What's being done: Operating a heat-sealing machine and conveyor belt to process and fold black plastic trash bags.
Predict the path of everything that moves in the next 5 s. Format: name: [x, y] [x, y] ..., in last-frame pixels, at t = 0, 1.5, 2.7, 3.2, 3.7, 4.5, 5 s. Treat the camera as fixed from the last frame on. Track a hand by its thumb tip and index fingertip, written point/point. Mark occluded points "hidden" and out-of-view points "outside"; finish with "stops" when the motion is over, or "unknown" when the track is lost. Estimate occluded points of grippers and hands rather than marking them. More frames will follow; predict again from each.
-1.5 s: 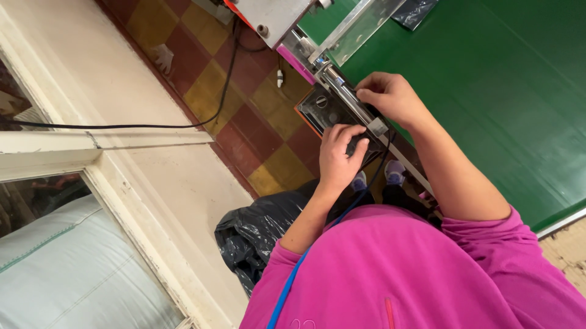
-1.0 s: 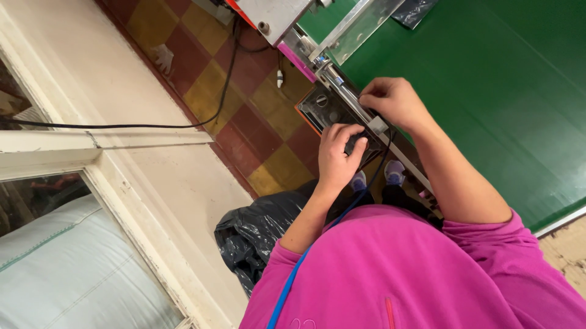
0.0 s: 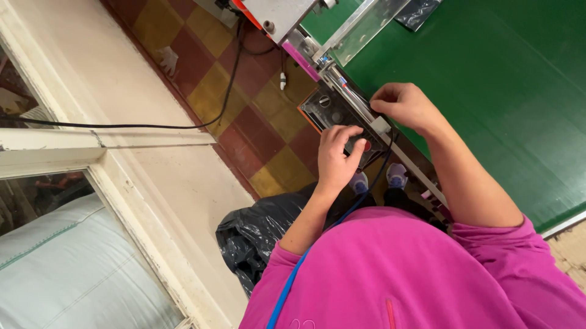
left hand: [365, 140]/[360, 131] [336, 84]/[341, 92] stops
right hand: [375, 105]/[375, 103] [333, 68]/[334, 70] [334, 60]/[332, 67] [332, 65]/[335, 70] [338, 62]/[338, 70] [330, 72]/[338, 73] [330, 74]/[340, 73]

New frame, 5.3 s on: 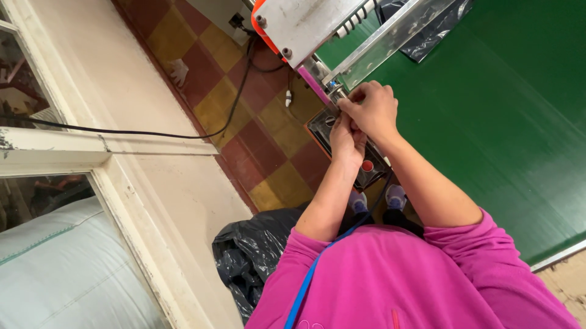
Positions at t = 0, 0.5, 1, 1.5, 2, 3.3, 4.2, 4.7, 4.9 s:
left hand: [344, 108]/[349, 114] [346, 108]/[350, 117] [347, 109]/[350, 115] [346, 109]/[350, 111] [344, 114]/[349, 120] [345, 123]/[353, 117] [348, 104]/[352, 114] stops
right hand: [342, 104]/[354, 101] [348, 92]/[351, 103] [347, 94]/[344, 105] [344, 94]/[346, 103] [354, 92]/[354, 101] [368, 109]/[367, 114] [341, 92]/[344, 96] [343, 90]/[347, 92] [348, 85]/[345, 91]

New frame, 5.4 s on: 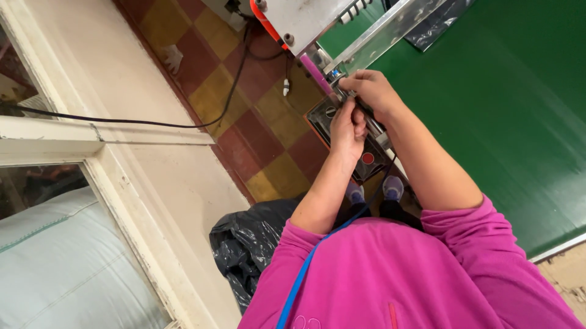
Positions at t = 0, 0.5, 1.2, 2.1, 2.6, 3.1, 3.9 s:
left hand: [350, 98]/[353, 109] [350, 99]/[354, 107] [350, 100]/[353, 109] [328, 139]/[337, 136] [330, 143]/[337, 141] [328, 145]/[336, 144] [325, 147]/[333, 146]
right hand: [342, 82]/[346, 85] [344, 80]/[344, 85] [348, 78]/[342, 87] [349, 81]/[349, 87] [345, 85]/[355, 85] [353, 93]/[357, 92] [360, 84]/[365, 102]

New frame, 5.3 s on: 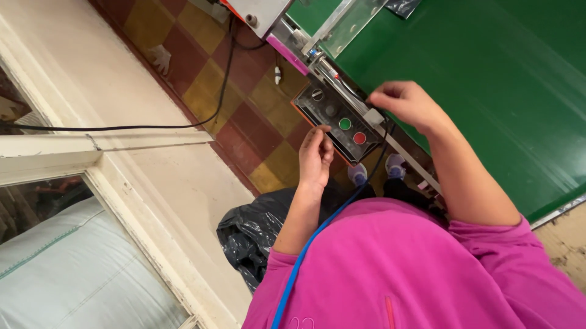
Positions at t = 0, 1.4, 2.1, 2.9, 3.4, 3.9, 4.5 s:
left hand: [319, 131]/[326, 130] [353, 127]/[355, 123] [358, 118]/[356, 115] [360, 130]/[358, 128] [350, 126]/[349, 123] [343, 133]/[343, 131] [342, 134]/[343, 133]
right hand: [376, 95]/[373, 97] [364, 125]/[369, 121] [339, 92]/[349, 91] [349, 90]/[353, 84] [332, 70]/[338, 69] [328, 74]/[330, 72] [338, 69]/[336, 71]

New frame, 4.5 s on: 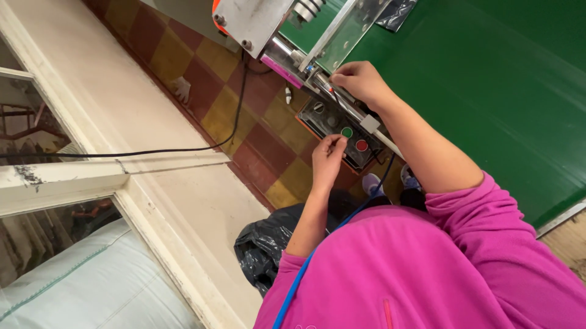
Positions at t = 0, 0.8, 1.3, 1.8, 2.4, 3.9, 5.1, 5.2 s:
black plastic trash bag: [395, 13] [395, 13] outside outside [415, 7] [417, 23] stops
blue hose: [305, 263] [305, 263] [305, 263] [305, 263] [278, 275] [274, 250] [282, 241] [282, 240]
left hand: [344, 140]/[345, 139] [345, 153]/[348, 152] [343, 161]/[347, 160] [317, 205]/[322, 206] outside [236, 303]/[257, 287] [251, 284]/[268, 270] [251, 284]/[268, 270]
right hand: [334, 79]/[334, 80] [376, 57]/[377, 38] [378, 48]/[382, 20] [388, 24]/[391, 24] [405, 62]/[404, 59] [335, 57]/[315, 49] [327, 51]/[317, 51] [328, 51]/[318, 50]

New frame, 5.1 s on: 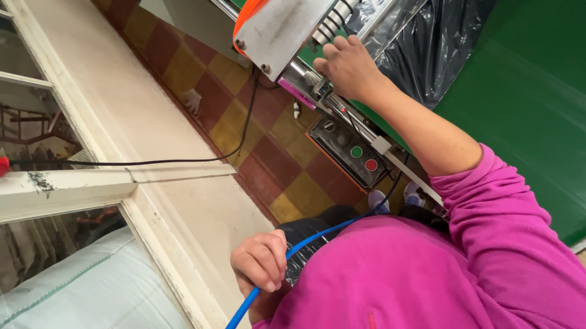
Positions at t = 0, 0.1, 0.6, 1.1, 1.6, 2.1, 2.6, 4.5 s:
blue hose: [285, 258] [285, 257] [285, 254] [285, 254] [286, 257] [288, 260] [289, 262] [275, 200]
left hand: [253, 301]/[270, 287] [254, 302]/[270, 288] [252, 299]/[271, 286] [252, 299]/[271, 285] [253, 302]/[271, 289] [258, 309]/[275, 295] [266, 307]/[276, 295] [220, 55]/[227, 56]
right hand: [335, 72]/[325, 71] [336, 72]/[326, 71] [332, 76]/[324, 78] [337, 74]/[328, 71] [337, 107]/[347, 103] [335, 104]/[343, 103] [342, 101]/[353, 104] unknown

